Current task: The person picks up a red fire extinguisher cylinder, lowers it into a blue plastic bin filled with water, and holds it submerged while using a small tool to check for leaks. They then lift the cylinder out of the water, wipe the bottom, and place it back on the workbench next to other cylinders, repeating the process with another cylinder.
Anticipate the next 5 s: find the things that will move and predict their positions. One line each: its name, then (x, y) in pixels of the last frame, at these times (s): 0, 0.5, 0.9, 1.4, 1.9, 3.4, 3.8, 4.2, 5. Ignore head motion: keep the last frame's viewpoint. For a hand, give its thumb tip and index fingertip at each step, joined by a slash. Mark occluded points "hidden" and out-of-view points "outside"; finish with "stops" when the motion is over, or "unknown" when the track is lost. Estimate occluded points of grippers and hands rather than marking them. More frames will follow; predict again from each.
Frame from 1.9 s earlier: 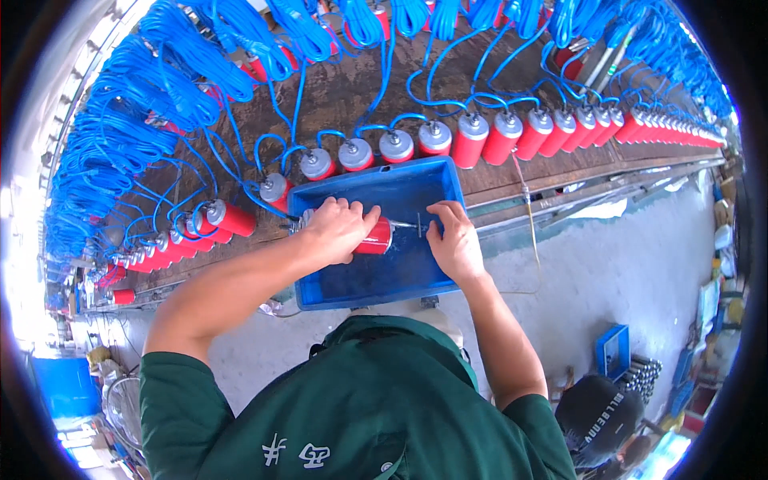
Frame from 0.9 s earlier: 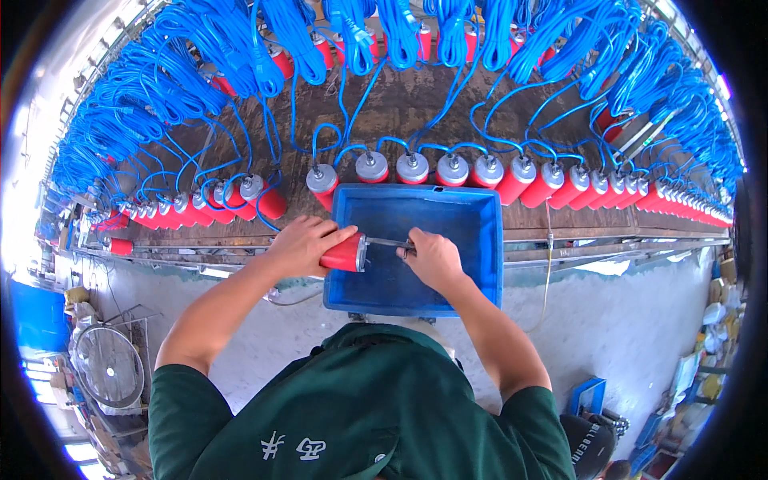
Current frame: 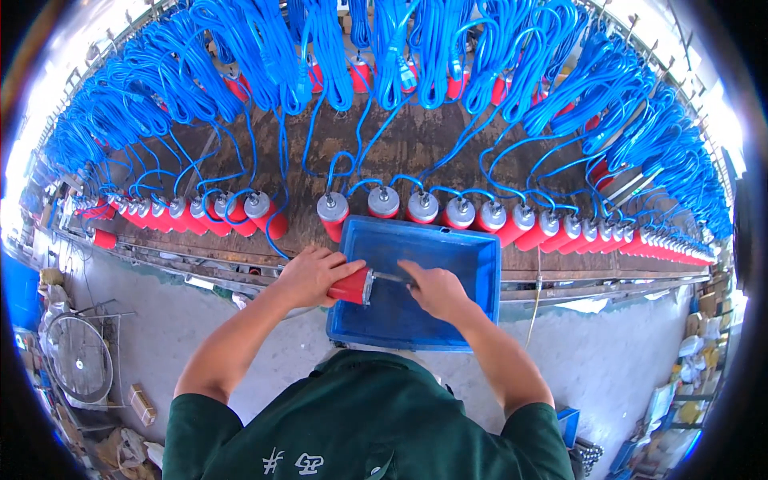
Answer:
red cylinder with grey cap and blue cable: (338, 282) (341, 283) (344, 284) (343, 285) (344, 286) (336, 281) (292, 217) (301, 213) (300, 210)
metal test tube tool with valve: (397, 278) (401, 279) (401, 281) (390, 281) (389, 282) (384, 291) (452, 308) (454, 320) (470, 324)
left hand: (332, 300)/(362, 262) (334, 301)/(366, 261) (335, 302)/(369, 264) (333, 303)/(368, 265) (332, 304)/(368, 267) (315, 264)/(316, 259) (307, 216)/(279, 197) (318, 212)/(289, 195) (314, 214)/(281, 188)
right hand: (412, 289)/(404, 260) (416, 273)/(406, 280) (409, 295)/(405, 278) (388, 289)/(395, 279) (384, 288)/(394, 282) (359, 301)/(376, 277) (432, 305)/(436, 296) (434, 313)/(437, 307) (457, 321)/(457, 319)

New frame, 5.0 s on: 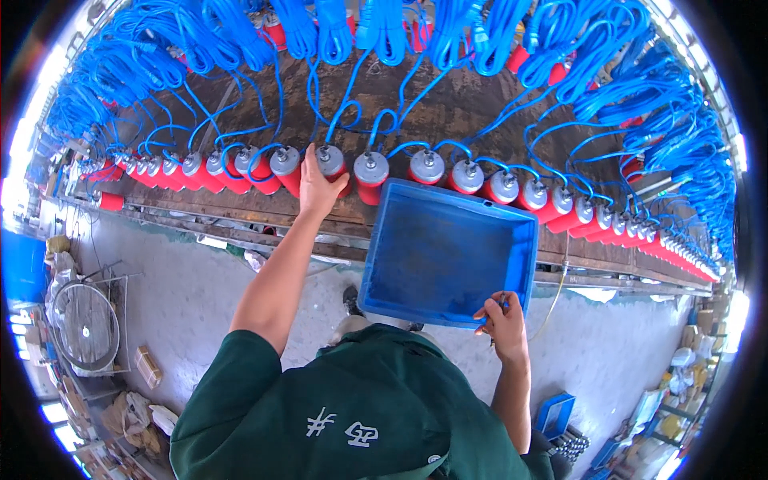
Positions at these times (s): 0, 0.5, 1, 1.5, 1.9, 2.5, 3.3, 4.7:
blue plastic bin: (449, 254) (453, 260) (449, 256) (450, 260) (460, 265) (527, 271) (566, 274) (579, 269)
metal test tube tool with valve: (503, 304) (563, 290) (549, 294) (534, 298) (542, 301) (589, 297) (618, 297) (626, 286)
silver socket wrench: hidden (568, 246) (565, 250) (535, 276) (542, 278) (600, 280) (633, 284) (638, 270)
left hand: (347, 174)/(311, 145) (364, 232)/(350, 221) (358, 226)/(342, 214) (361, 246)/(352, 213) (381, 255)/(375, 219) (464, 266)/(457, 232) (531, 269)/(526, 237) (534, 257)/(528, 227)
right hand: (491, 299)/(489, 297) (558, 282)/(558, 284) (551, 270)/(558, 267) (517, 299)/(528, 297) (527, 300)/(535, 302) (579, 294)/(582, 299) (610, 291)/(611, 295) (622, 277)/(619, 287)

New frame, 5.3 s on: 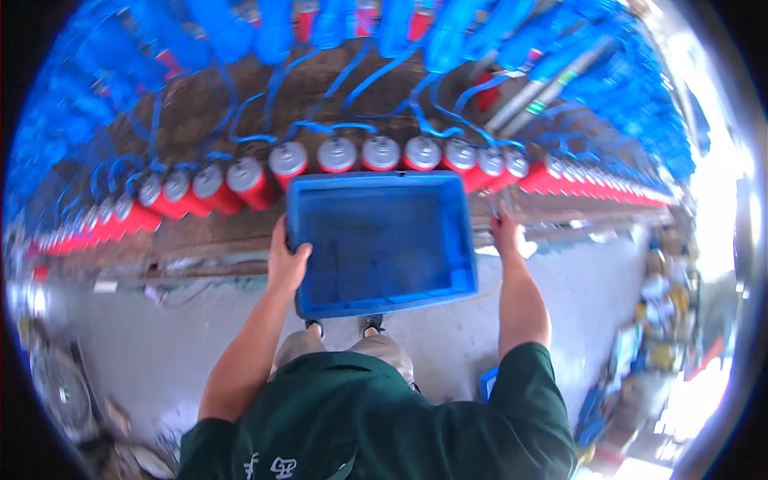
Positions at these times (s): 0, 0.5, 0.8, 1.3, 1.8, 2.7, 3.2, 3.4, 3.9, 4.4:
red cylinder with grey cap and blue cable: (137, 215) (137, 215) (137, 215) (137, 215) (143, 210) (274, 262) (287, 253) stops
metal test tube tool with valve: hidden hidden hidden hidden hidden (458, 313) (379, 269) (363, 266) (357, 262) (356, 265)
left hand: (308, 243)/(289, 211) (246, 225)/(232, 221) (179, 189)/(150, 184) (162, 195)/(142, 205) (156, 199)/(131, 198) (233, 248)/(252, 246) (243, 239)/(264, 238) stops
right hand: (496, 216)/(501, 219) (503, 225)/(509, 225) (505, 298)/(505, 305) (456, 365)/(455, 368) (454, 360)/(454, 362) (457, 326)/(454, 317) (393, 270)/(387, 262) (379, 268)/(372, 259) (372, 255)/(361, 253) (368, 251)/(373, 266)

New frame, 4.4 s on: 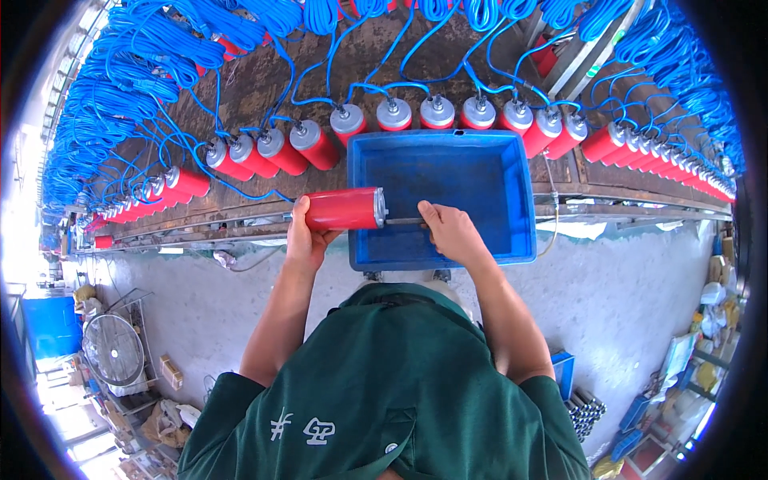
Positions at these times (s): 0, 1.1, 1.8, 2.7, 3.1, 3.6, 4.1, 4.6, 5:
left hand: (304, 195)/(326, 195) (307, 195)/(327, 194) (311, 195)/(328, 195) (306, 193)/(326, 192) (306, 193)/(328, 193) (305, 193)/(326, 193) (299, 196)/(316, 195) stops
right hand: (421, 206)/(428, 224) (433, 216)/(428, 215) (434, 206)/(427, 211) (430, 201)/(421, 215) (426, 225)/(428, 209) (424, 228)/(425, 196) (527, 179)/(527, 169) (542, 178)/(548, 174) (566, 182)/(561, 170)

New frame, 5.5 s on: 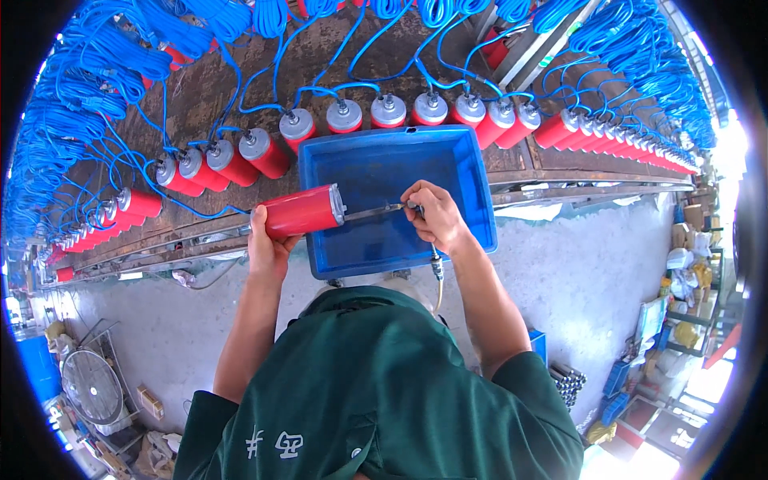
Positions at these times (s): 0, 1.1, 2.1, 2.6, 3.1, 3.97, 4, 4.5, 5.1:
red cylinder with grey cap and blue cable: (301, 212) (297, 209) (365, 194) (369, 196) (372, 201) (377, 211) stops
metal test tube tool with valve: (374, 211) (368, 202) (436, 191) (440, 210) stops
air nozzle with yellowish hose: (427, 228) (446, 203) (509, 167) hidden hidden (514, 190) stops
left hand: (258, 205)/(277, 203) (256, 205)/(273, 203) (349, 187)/(348, 191) (368, 220)/(356, 205) (384, 232)/(372, 213) (392, 248)/(381, 226) (394, 249)/(382, 227) unknown
right hand: (415, 195)/(405, 199) (431, 179)/(429, 171) (506, 164)/(511, 162) (491, 160)/(494, 150) (499, 168)/(502, 156) (481, 206)/(486, 189) stops

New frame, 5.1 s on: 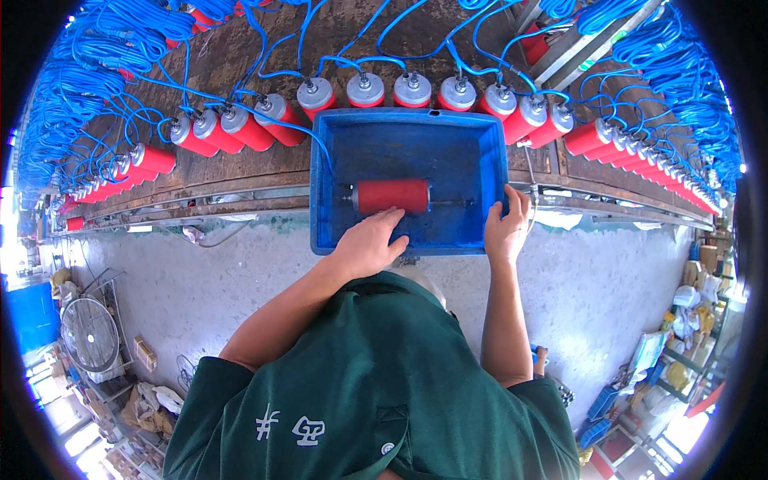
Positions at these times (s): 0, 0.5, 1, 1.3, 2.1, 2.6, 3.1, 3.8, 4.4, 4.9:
red cylinder with grey cap and blue cable: (391, 197) (392, 195) (392, 195) (392, 195) (392, 195) (392, 195) (392, 194) (378, 186) (334, 180) (311, 187)
metal test tube tool with valve: (454, 203) (454, 203) (454, 203) (454, 203) (454, 203) (454, 203) (451, 203) (446, 207) (394, 200) (376, 192)
left hand: (405, 239)/(397, 208) (353, 182)/(357, 164) (343, 156)/(348, 141) (346, 158)/(351, 142) (352, 157)/(358, 140) (368, 159)/(377, 147) (382, 210)/(394, 174) (355, 202)/(400, 165) (312, 204)/(359, 156) (307, 207)/(332, 160)
right hand: (501, 204)/(509, 187) (501, 202)/(507, 186) (498, 203)/(504, 187) (497, 203)/(504, 186) (494, 202)/(503, 185) (495, 202)/(503, 186) (494, 201)/(502, 186) (491, 200)/(502, 184) (401, 199)/(408, 190) (389, 196)/(394, 188)

